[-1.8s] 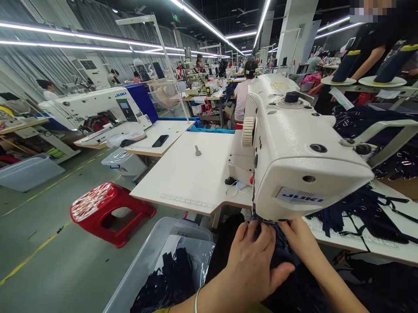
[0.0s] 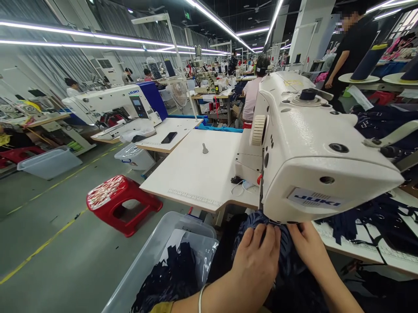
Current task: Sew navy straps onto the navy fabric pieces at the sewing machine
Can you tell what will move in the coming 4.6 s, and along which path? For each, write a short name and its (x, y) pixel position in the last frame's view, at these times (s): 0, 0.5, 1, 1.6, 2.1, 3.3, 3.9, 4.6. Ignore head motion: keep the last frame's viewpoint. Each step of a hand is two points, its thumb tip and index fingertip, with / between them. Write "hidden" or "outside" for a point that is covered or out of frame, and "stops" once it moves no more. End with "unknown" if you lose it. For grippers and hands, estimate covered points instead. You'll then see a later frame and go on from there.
navy patterned fabric garment: (285, 259) (286, 259) (324, 292) (281, 273) (288, 273) (277, 273) (274, 269) (270, 265)
navy strap: hidden hidden hidden (361, 222) (334, 226) (297, 222) (298, 220) (294, 222)
left hand: (276, 249)/(276, 227) (277, 251)/(280, 229) (290, 292)/(294, 254) (274, 232)/(273, 234) (286, 256)/(286, 244) (274, 245)/(283, 244) (275, 241)/(284, 241) (269, 244)/(286, 242)
right hand: (286, 218)/(281, 213) (293, 228)/(279, 229) unknown

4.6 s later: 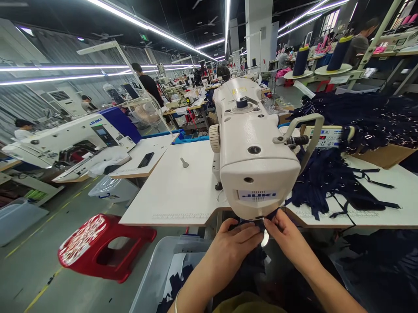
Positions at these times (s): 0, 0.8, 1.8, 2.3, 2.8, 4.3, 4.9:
navy patterned fabric garment: (256, 265) (273, 260) (276, 257) (275, 260) (277, 260) (276, 258) (266, 284)
left hand: (253, 244)/(266, 237) (260, 241)/(261, 226) (262, 241)/(260, 224) (271, 250)/(261, 226) (271, 247)/(263, 227) (269, 245)/(270, 226) (257, 254)/(245, 278)
right hand: (265, 216)/(264, 217) (256, 205)/(251, 199) (255, 203)/(253, 201) unknown

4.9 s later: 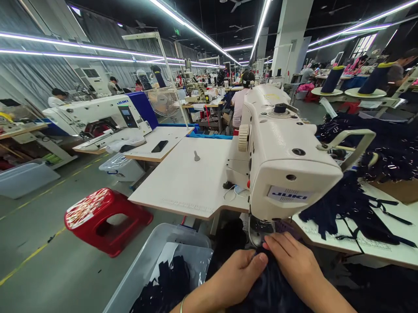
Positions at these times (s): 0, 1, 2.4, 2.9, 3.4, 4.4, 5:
navy patterned fabric garment: (271, 283) (277, 268) (295, 262) (238, 243) (259, 248) (249, 241) (250, 240)
left hand: (265, 253)/(250, 273) (269, 247)/(270, 230) (301, 291)/(274, 230) (220, 232)/(228, 213) (257, 248)/(265, 238) (257, 245)/(266, 233) (257, 243)/(266, 232)
right hand: (272, 245)/(263, 242) (274, 223)/(276, 225) unknown

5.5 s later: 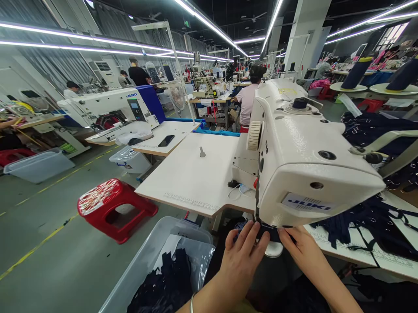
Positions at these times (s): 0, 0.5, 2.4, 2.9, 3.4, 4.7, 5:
navy patterned fabric garment: (253, 243) (252, 244) hidden (284, 304) (282, 303) (278, 293) (283, 304)
navy strap: hidden hidden (181, 203) (276, 251) (278, 259) (276, 264) (280, 268)
left hand: (261, 250)/(269, 236) (258, 246)/(270, 236) (193, 207)/(190, 206) (275, 258)/(279, 263) (277, 267)/(277, 263) (266, 267)/(268, 265) (285, 281)/(278, 278)

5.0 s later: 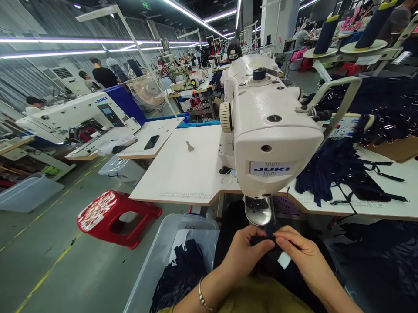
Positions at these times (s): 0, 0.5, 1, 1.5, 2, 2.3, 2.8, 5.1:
navy patterned fabric garment: (274, 261) (278, 268) (279, 266) (278, 262) (260, 233) (269, 232) (259, 224) (258, 236)
navy strap: (270, 233) (285, 232) (296, 248) (288, 241) (272, 207) (270, 202) hidden hidden
left hand: (274, 242)/(269, 242) (269, 247)/(273, 247) (273, 246)/(274, 242) (271, 245)/(271, 247) (257, 219)/(259, 214) (263, 236)/(268, 225) (265, 225)/(264, 209) (252, 232)/(242, 214)
right hand: (276, 238)/(268, 234) (276, 240)/(269, 237) (281, 244)/(282, 250) (278, 239)/(276, 242) (265, 211)/(263, 209) (263, 207)/(263, 200) (264, 191)/(260, 193) (268, 224)/(263, 231)

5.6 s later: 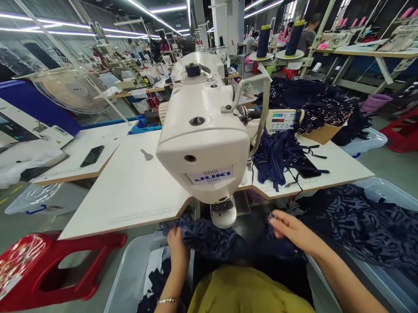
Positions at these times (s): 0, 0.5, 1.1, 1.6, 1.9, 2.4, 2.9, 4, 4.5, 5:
navy patterned fabric garment: (232, 242) (254, 241) (241, 241) (228, 252) (230, 242) (211, 244) (189, 254) (186, 256) (189, 251) (241, 241)
left hand: (193, 229)/(188, 223) (238, 249)/(238, 259) (203, 225)/(204, 217) (227, 239)/(230, 226) (226, 233)/(226, 220) (225, 232)/(228, 215) (225, 231)/(226, 214) (225, 229)/(222, 214) (225, 229)/(225, 213) (191, 236)/(201, 232)
right hand: (271, 219)/(275, 229) (275, 229)/(283, 239) (265, 240)/(260, 228) (236, 235)/(233, 229) (231, 212)/(241, 218) (235, 205)/(234, 201) (231, 203)/(230, 208) (230, 201)/(227, 202) (240, 204)/(239, 201) (266, 213)/(261, 209)

